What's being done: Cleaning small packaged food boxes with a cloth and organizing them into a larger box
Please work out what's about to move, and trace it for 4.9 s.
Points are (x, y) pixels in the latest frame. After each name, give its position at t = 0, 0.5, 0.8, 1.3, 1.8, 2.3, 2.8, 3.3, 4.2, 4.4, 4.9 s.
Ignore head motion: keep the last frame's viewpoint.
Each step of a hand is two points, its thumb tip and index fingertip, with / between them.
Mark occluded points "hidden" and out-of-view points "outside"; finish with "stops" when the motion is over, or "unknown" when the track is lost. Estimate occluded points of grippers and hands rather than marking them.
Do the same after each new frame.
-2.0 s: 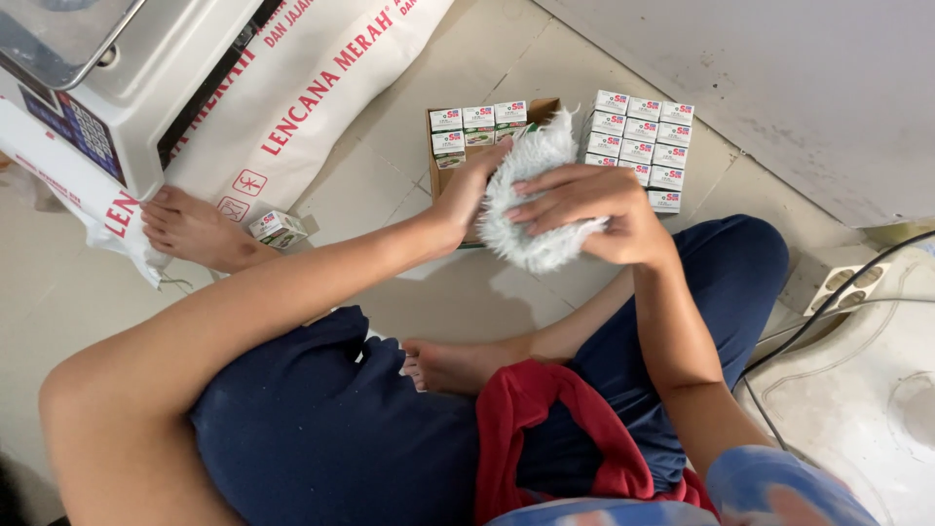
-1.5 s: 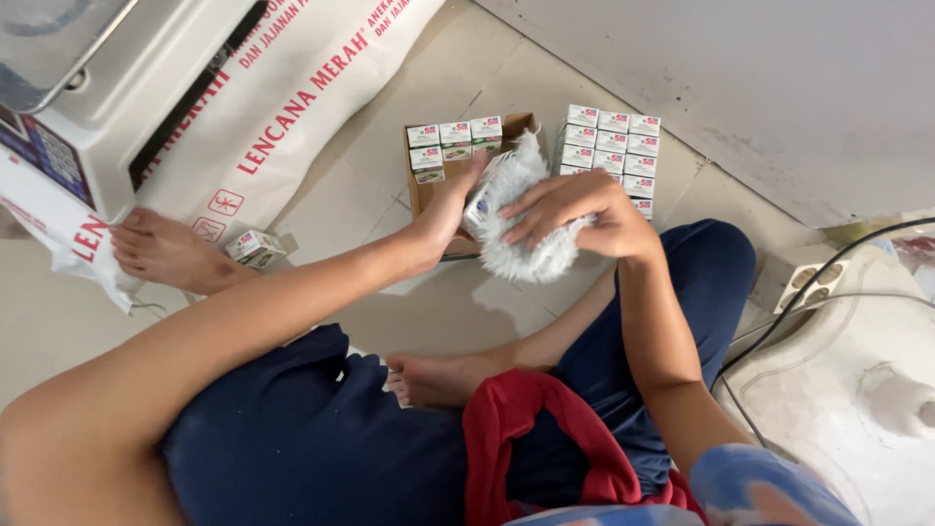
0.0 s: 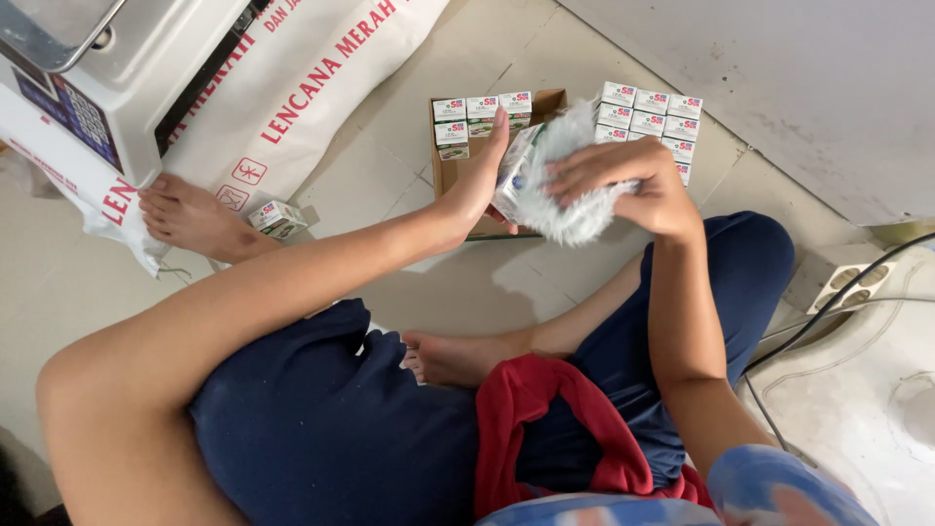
fluffy white cleaning cloth: (567, 178) (568, 168) (541, 189) (551, 192) (555, 186) (551, 192) (574, 197) (565, 168) (552, 142) (518, 132) (513, 137)
small green and white carton: (516, 178) (515, 197) hidden hidden hidden hidden (516, 200) (513, 196) (507, 171) (487, 163) (485, 156)
left hand: (503, 110)/(515, 122) (499, 104)/(538, 156) (506, 114)/(528, 125) (502, 127)/(531, 153) (499, 115)/(533, 158) (496, 115)/(529, 150) (510, 129)/(535, 168) (503, 119)/(543, 173) (533, 198)/(516, 148) (514, 165)/(507, 125) (486, 172)/(493, 123)
right hand: (577, 207)/(561, 206) (576, 186)/(562, 192) (558, 226)/(541, 224) (572, 226)/(554, 232) (585, 221)/(559, 222) (585, 224)/(556, 224) (587, 219)/(563, 230) (586, 190)/(557, 192) (581, 153)/(570, 138) (539, 157)/(518, 146) (520, 152)/(522, 149)

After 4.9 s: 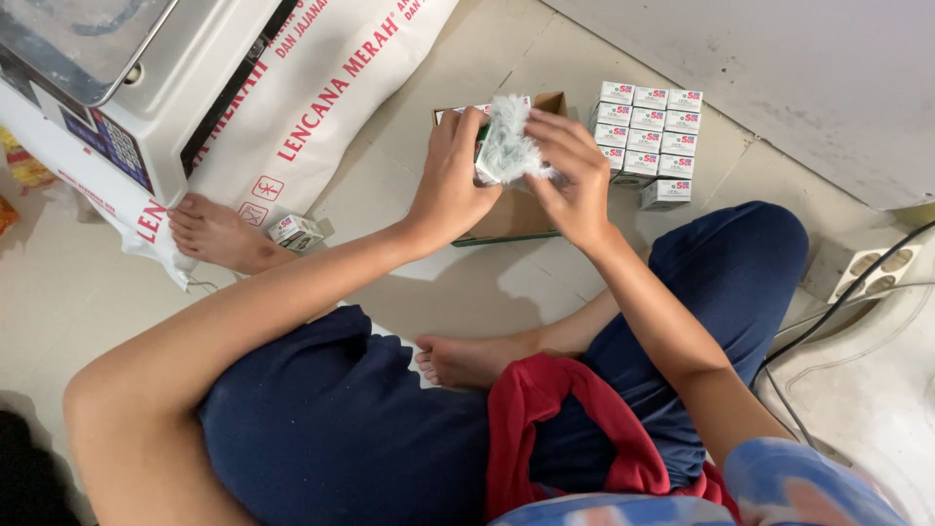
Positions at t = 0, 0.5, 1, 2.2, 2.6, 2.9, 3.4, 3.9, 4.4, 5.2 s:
fluffy white cleaning cloth: (510, 140) (527, 171) (513, 190) (524, 176) (524, 174) (519, 173) (524, 169) (519, 173) (549, 141) (530, 176)
small green and white carton: (485, 161) (498, 179) hidden (503, 190) (499, 189) (495, 194) (506, 192) (506, 192) (500, 168) (492, 174)
left hand: (487, 176)/(490, 128) (490, 188)/(503, 146) (502, 195)/(508, 154) (491, 202)/(505, 152) (490, 205)/(495, 158) (493, 210)/(498, 168) (493, 207)/(504, 163) (497, 206)/(503, 158) (497, 106)/(508, 144) (507, 112)/(506, 145)
right hand: (517, 154)/(519, 151) (516, 164)/(534, 162) (506, 186)/(514, 180) (519, 168)/(532, 171) (521, 160)/(534, 164) (511, 172)/(525, 177) (520, 169)/(532, 173) (512, 169)/(526, 176) (545, 156)/(557, 154) (533, 160)/(545, 170)

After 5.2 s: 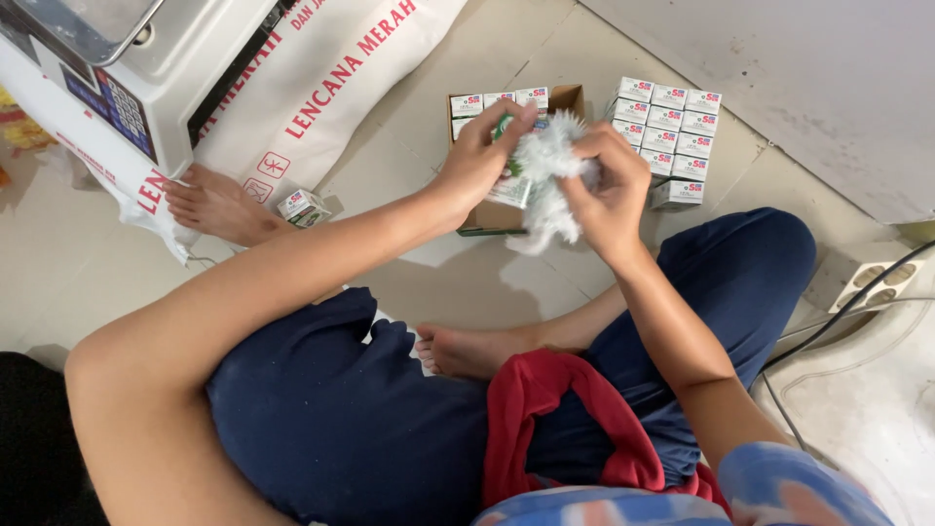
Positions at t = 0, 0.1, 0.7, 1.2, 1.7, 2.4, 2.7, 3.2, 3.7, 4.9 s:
fluffy white cleaning cloth: (552, 172) (564, 163) (544, 162) (538, 166) (524, 188) (560, 173) (521, 209) (544, 192) (545, 183) (559, 165)
small green and white carton: (513, 168) (519, 171) (514, 171) (509, 180) (516, 141) (521, 175) (497, 147) (515, 149) (514, 150) (519, 184)
left hand: (534, 105)/(528, 138) (533, 114)/(537, 138) (535, 108)/(534, 141) (534, 107)/(532, 145) (510, 91)/(505, 136) (531, 137)/(523, 145) (497, 106)/(493, 120) (528, 106)/(520, 122) (534, 108)/(521, 119) (529, 152)/(535, 147)
right hand: (556, 156)/(568, 167) (572, 150)/(582, 155) (548, 164)/(554, 172) (547, 171)/(550, 174) (537, 194)/(550, 200) (571, 156)/(573, 147) (540, 189)/(533, 179) (560, 176)/(561, 171) (563, 183)/(567, 175) (573, 175)/(580, 163)

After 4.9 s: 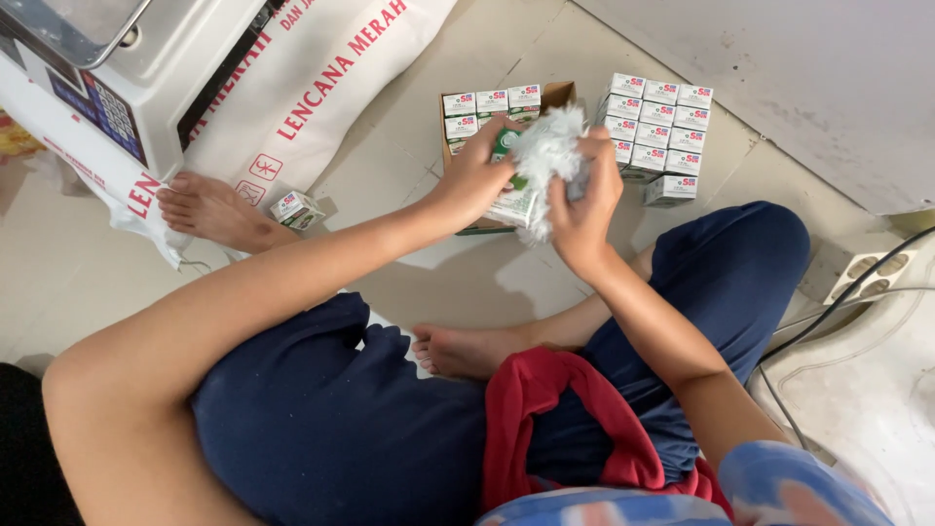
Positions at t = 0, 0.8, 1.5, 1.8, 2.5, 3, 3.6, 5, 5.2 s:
fluffy white cleaning cloth: (551, 161) (547, 159) (560, 149) (567, 127) (554, 154) (567, 138) (556, 160) (540, 176) (552, 150)
small green and white carton: (511, 181) (510, 167) (517, 175) (519, 174) (513, 164) (518, 172) (514, 163) (513, 150) (517, 163)
left hand: (520, 149)/(527, 143) (530, 126)/(539, 138) (526, 125)/(536, 134) (525, 134)/(535, 143) (537, 111)/(532, 139) (529, 120)/(526, 139) (526, 117)/(530, 131) (528, 101)/(518, 117) (523, 124)/(524, 133)
right hand: (565, 170)/(572, 158) (560, 168)/(564, 161) (565, 166)/(567, 169) (579, 152)/(575, 144) (554, 161)/(566, 161) (566, 155)/(582, 142) (554, 172)/(568, 167) (555, 178)/(559, 164) (560, 142)/(573, 127)

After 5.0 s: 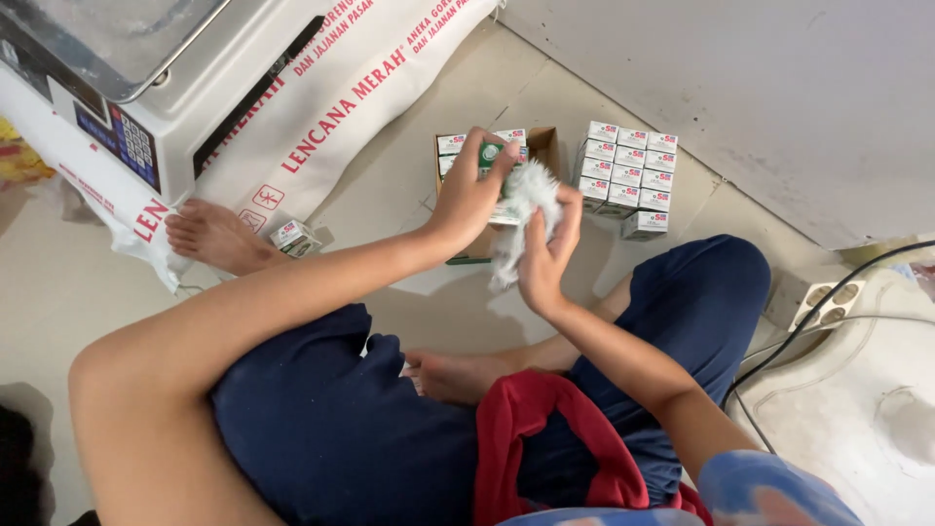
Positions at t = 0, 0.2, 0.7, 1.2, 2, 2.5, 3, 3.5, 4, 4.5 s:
fluffy white cleaning cloth: (526, 207) (536, 184) (545, 183) (488, 228) (482, 229) (519, 191) (531, 192) (507, 209) (514, 198) (520, 191)
small green and white carton: (501, 183) (505, 195) (506, 206) (517, 184) (515, 192) (504, 232) (501, 227) (505, 191) (493, 234) (495, 231)
left hand: (515, 140)/(506, 154) (510, 160)/(511, 169) (513, 162)/(527, 165) (498, 150)/(514, 169) (511, 155)/(513, 190) (514, 167)/(529, 196) (520, 151)/(520, 206) (515, 151)/(509, 212) (502, 170)/(515, 201) (506, 169)/(511, 211)
right hand: (539, 209)/(543, 197) (543, 177)/(555, 164) (556, 184)/(563, 181) (498, 241)/(493, 238) (500, 248)/(494, 245) (535, 215)/(529, 206) (546, 219)/(542, 205) (516, 234)/(513, 224) (534, 222)/(526, 206) (541, 218)/(530, 192)

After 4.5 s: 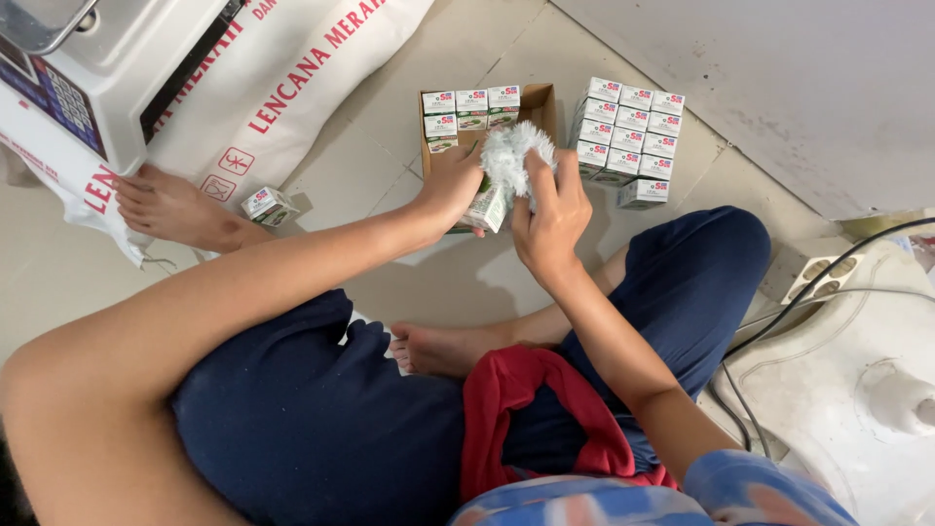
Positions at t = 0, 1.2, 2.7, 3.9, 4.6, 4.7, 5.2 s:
fluffy white cleaning cloth: (516, 158) (490, 189) (515, 171) (517, 173) (501, 175) (514, 166) (545, 156)
small green and white carton: (488, 202) (496, 150) (486, 185) (483, 191) (474, 163) (485, 175) (441, 147)
left hand: (501, 133)/(506, 179) (487, 119)/(492, 163) (495, 122)/(501, 153) (498, 120)/(499, 151) (506, 113)/(505, 152) (512, 117)/(504, 152) (446, 91)/(438, 120)
right hand: (538, 187)/(527, 159) (509, 195)/(512, 211) (522, 174)/(515, 172) (524, 171)/(521, 155) (525, 179)/(510, 178) (532, 182)/(519, 179) (557, 152)/(570, 123)

